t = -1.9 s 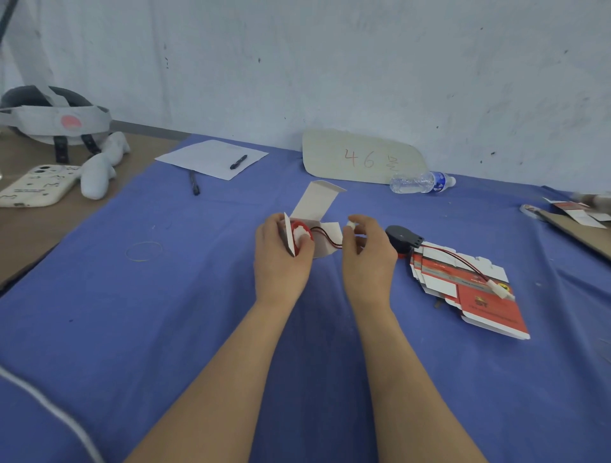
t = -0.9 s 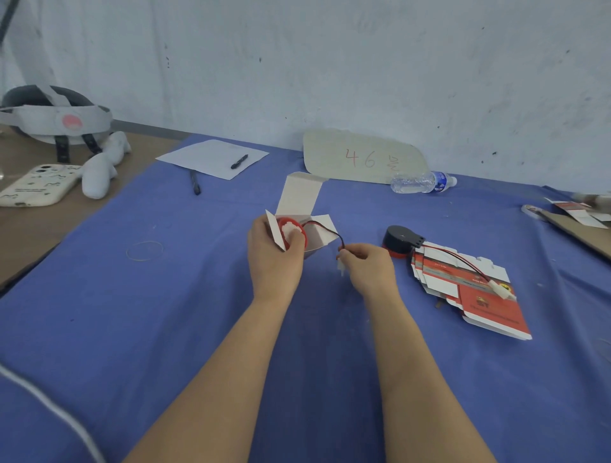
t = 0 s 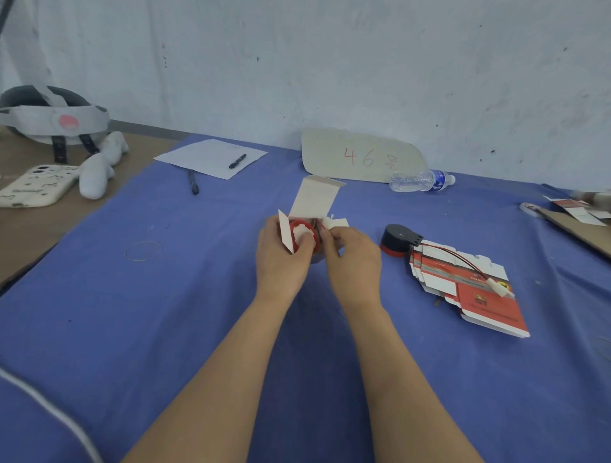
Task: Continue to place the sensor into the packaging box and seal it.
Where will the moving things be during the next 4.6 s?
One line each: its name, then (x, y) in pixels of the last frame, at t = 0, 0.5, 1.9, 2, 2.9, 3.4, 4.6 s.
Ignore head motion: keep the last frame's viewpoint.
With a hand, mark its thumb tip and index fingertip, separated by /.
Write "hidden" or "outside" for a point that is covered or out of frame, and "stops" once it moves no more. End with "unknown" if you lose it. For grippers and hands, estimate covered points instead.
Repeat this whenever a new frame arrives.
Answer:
red and white packaging box: (309, 238) (308, 239) (327, 248) (325, 248) (315, 245) (314, 225) (301, 233)
red and black wired sensor: (304, 232) (302, 231) (321, 239) (319, 239) (315, 238) hidden hidden
left hand: (305, 231)/(300, 221) (305, 230)/(304, 219) (324, 233)/(324, 221) (321, 234)/(324, 223) (298, 226)/(305, 221) (291, 210)/(311, 216) (280, 213)/(297, 214)
right hand: (326, 230)/(321, 242) (324, 234)/(317, 247) (334, 233)/(363, 229) (339, 229)/(354, 228) (326, 231)/(325, 213) (322, 224)/(321, 217) (312, 223)/(300, 207)

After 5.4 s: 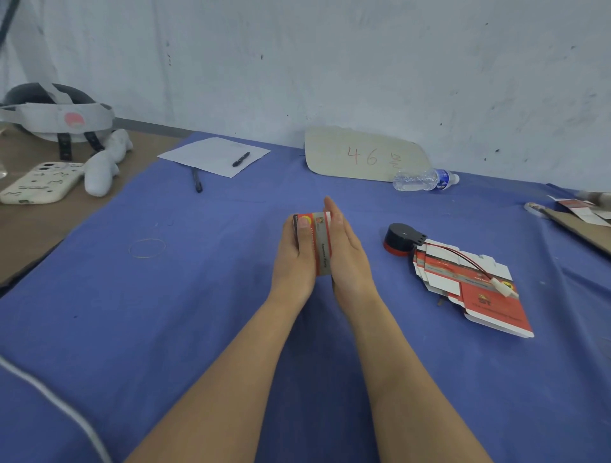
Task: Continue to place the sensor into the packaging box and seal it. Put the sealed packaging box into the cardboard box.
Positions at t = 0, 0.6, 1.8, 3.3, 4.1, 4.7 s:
red and white packaging box: (473, 285) (473, 285) (473, 285) (460, 276) (360, 204) (317, 226)
right hand: (330, 213)/(321, 193) (341, 207)/(315, 202) unknown

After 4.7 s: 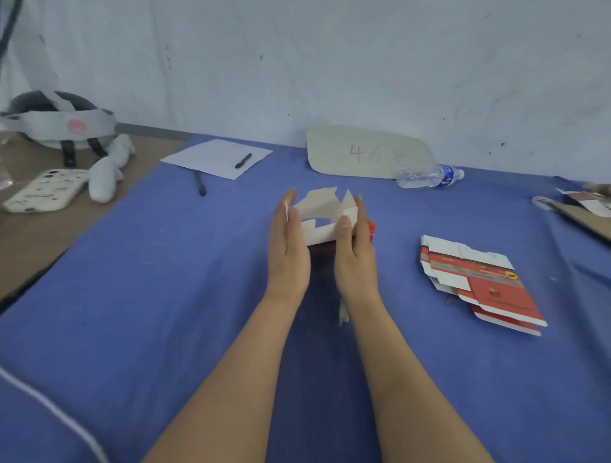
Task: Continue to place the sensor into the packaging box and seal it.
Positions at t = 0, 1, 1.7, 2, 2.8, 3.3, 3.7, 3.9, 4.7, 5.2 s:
red and white packaging box: (322, 227) (331, 240) (338, 243) (338, 246) (328, 243) (320, 239) (317, 229) (328, 243) (313, 257) (316, 222)
red and black wired sensor: (370, 230) (370, 230) (370, 230) (370, 230) (370, 230) (370, 230) (356, 240) (371, 234) (378, 237) (378, 237)
left hand: (289, 205)/(294, 189) (327, 220)/(297, 200) (340, 233)/(335, 206) (326, 231)/(318, 195) (302, 223)/(323, 202) (300, 211)/(317, 221) (304, 224)/(292, 198) (313, 237)/(314, 204) (287, 247)/(299, 226) (312, 199)/(322, 212)
right hand: (344, 215)/(354, 191) (343, 216)/(321, 224) (339, 237)/(339, 222) (354, 228)/(341, 216) (324, 240)/(331, 217) (328, 228)/(329, 218) (364, 211)/(352, 239) (345, 218)/(337, 231) (332, 240)/(329, 256) (335, 220)/(326, 234)

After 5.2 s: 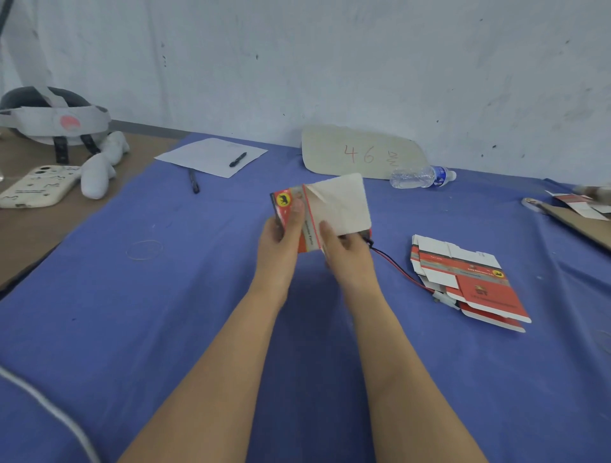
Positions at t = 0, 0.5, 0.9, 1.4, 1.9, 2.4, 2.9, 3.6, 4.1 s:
red and white packaging box: (307, 220) (305, 226) (314, 234) (317, 261) (312, 267) (282, 238) (301, 257) (306, 245) (316, 258)
red and black wired sensor: (367, 237) (367, 237) (367, 237) (367, 237) (349, 235) (337, 234) (295, 226) (298, 237) (301, 247)
left hand: (302, 197)/(314, 210) (307, 199)/(318, 210) (296, 200)/(339, 210) (314, 237)/(307, 223) (286, 229)/(299, 240) (243, 221)/(249, 228) (269, 222)/(287, 233) (307, 236)/(293, 229) (304, 241)/(296, 233)
right hand: (326, 218)/(317, 232) (348, 219)/(331, 223) (334, 230)/(326, 254) (322, 242)/(324, 238) (349, 222)/(338, 229) (335, 240)/(358, 221) (320, 246)/(310, 209) (318, 248)/(317, 249) (377, 207)/(390, 199)

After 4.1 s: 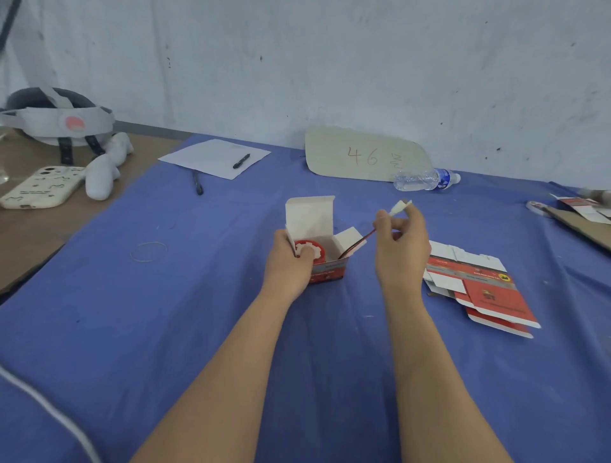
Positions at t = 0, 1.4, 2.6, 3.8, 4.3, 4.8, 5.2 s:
red and black wired sensor: (309, 251) (308, 248) (311, 253) (327, 255) (325, 254) stops
left hand: (309, 244)/(301, 236) (307, 243)/(301, 236) (307, 246)/(298, 243) (303, 243)/(313, 233) (312, 232)/(306, 233) (291, 232)/(286, 230) (298, 239)/(297, 234)
right hand: (383, 210)/(395, 202) (324, 240)/(333, 261) (327, 249)/(332, 261) (338, 252)/(343, 242) (336, 246)/(335, 220) (330, 243)/(328, 240) (341, 233)/(346, 239)

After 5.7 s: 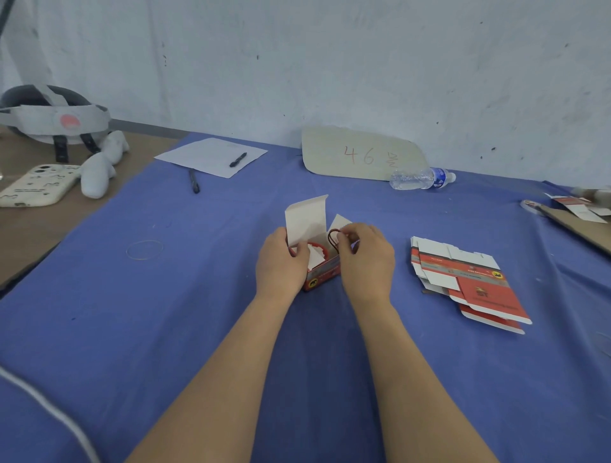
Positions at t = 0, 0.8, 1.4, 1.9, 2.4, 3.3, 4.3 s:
left hand: (297, 238)/(295, 234) (300, 243)/(302, 236) (301, 242)/(301, 236) (299, 243)/(304, 233) (297, 243)/(301, 226) (301, 237)/(322, 233) (304, 235)/(327, 237)
right hand: (346, 233)/(342, 233) (324, 241)/(315, 253) (325, 244)/(315, 239) (359, 235)/(351, 225) (338, 234)/(332, 246) (334, 244)/(339, 217) (338, 238)/(318, 244)

